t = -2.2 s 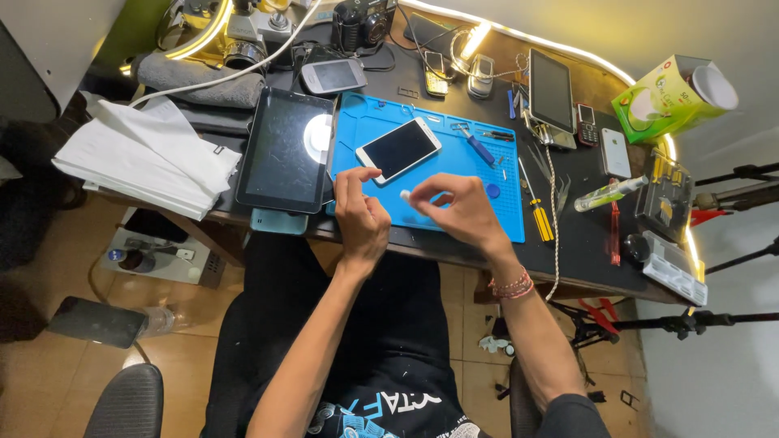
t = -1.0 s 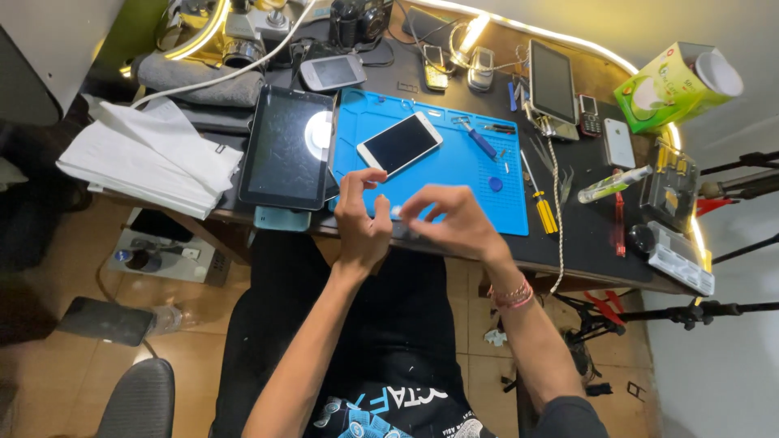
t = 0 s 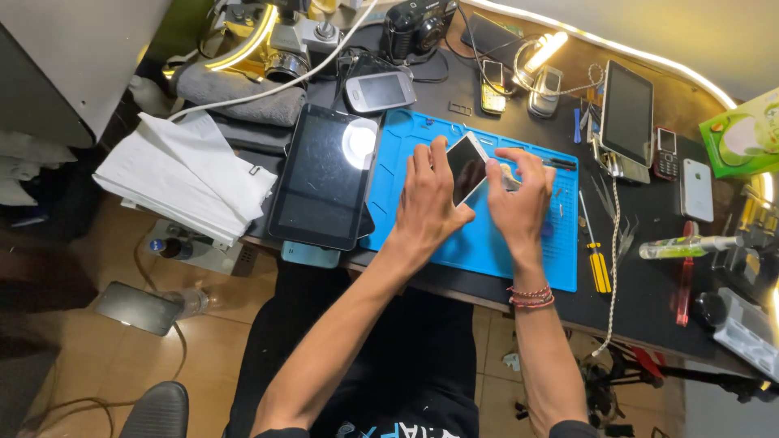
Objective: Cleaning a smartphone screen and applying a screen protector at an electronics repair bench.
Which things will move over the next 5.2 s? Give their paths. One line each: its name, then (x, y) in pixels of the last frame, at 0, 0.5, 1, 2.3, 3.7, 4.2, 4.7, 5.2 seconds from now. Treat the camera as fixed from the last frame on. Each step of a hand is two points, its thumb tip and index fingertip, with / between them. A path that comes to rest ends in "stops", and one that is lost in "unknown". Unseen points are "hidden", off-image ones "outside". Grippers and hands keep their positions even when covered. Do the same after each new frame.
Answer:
white Samsung smartphone: (464, 168) (327, 143) (319, 140) (307, 152) stops
left hand: (458, 206)/(445, 140) (337, 182)/(292, 126) (356, 179)/(327, 130) (716, 179)/(705, 148) (619, 218)/(602, 236) (557, 218)/(542, 235) (479, 206)/(470, 199) (459, 199)/(437, 193)
right hand: (491, 164)/(493, 153) (348, 143)/(350, 116) (380, 158)/(382, 124) (775, 247)/(701, 186) (615, 207)/(600, 185) (561, 211)/(541, 195) (507, 211)/(498, 196) (464, 210)/(459, 199)

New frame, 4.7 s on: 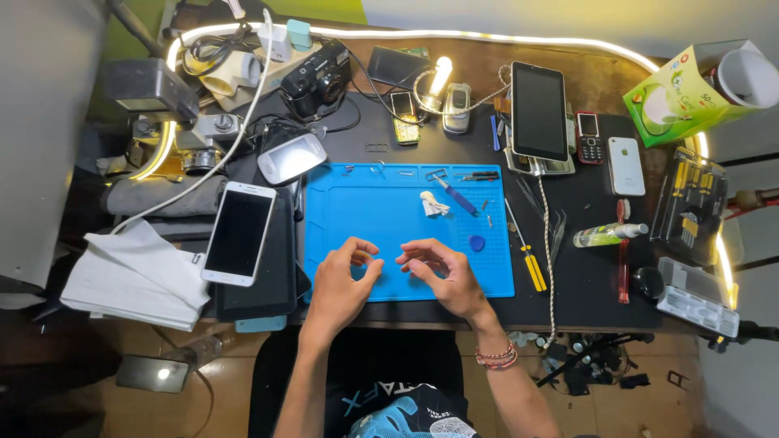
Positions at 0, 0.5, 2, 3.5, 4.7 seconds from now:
small black tablet with silver rim: (538, 111) (538, 111) (538, 111) (539, 107) (591, 106)
left hand: (382, 264)/(377, 256) (364, 261)/(351, 254) (378, 265)/(360, 250) (417, 258)/(390, 242) (422, 253)/(396, 238)
right hand: (408, 262)/(401, 248) (378, 263)/(373, 252) (375, 252)/(371, 237) (518, 137)/(565, 107) (581, 126)/(600, 118)

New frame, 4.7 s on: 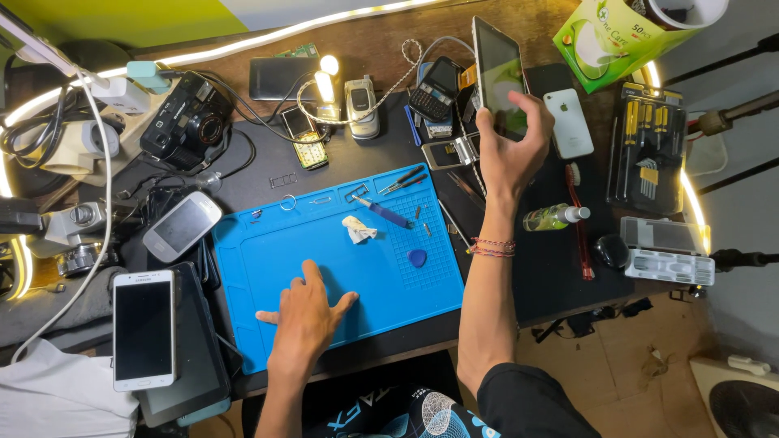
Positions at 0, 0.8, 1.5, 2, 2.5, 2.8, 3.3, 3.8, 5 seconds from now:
small black tablet with silver rim: (500, 79) (509, 86) (508, 85) (514, 91) stops
silver phone housing frame: (453, 152) (459, 146) (445, 137) (422, 128) (412, 123) (419, 122) (424, 123) (418, 120) (431, 123)
left hand: (353, 293)/(322, 284) (441, 171)/(440, 142) (410, 151)/(418, 135) (389, 143)/(399, 122) (379, 138)/(388, 118) (372, 129)/(376, 122) (401, 163)/(403, 117) (393, 157)/(404, 110) (381, 151)/(387, 122)
right hand: (489, 112)/(508, 98) (495, 130)/(511, 105) (492, 109)/(501, 94) (446, 113)/(457, 105) (427, 128)/(443, 105) (427, 133)/(440, 120) (445, 117)/(449, 126) (439, 115)/(442, 127) (440, 150)/(452, 135)

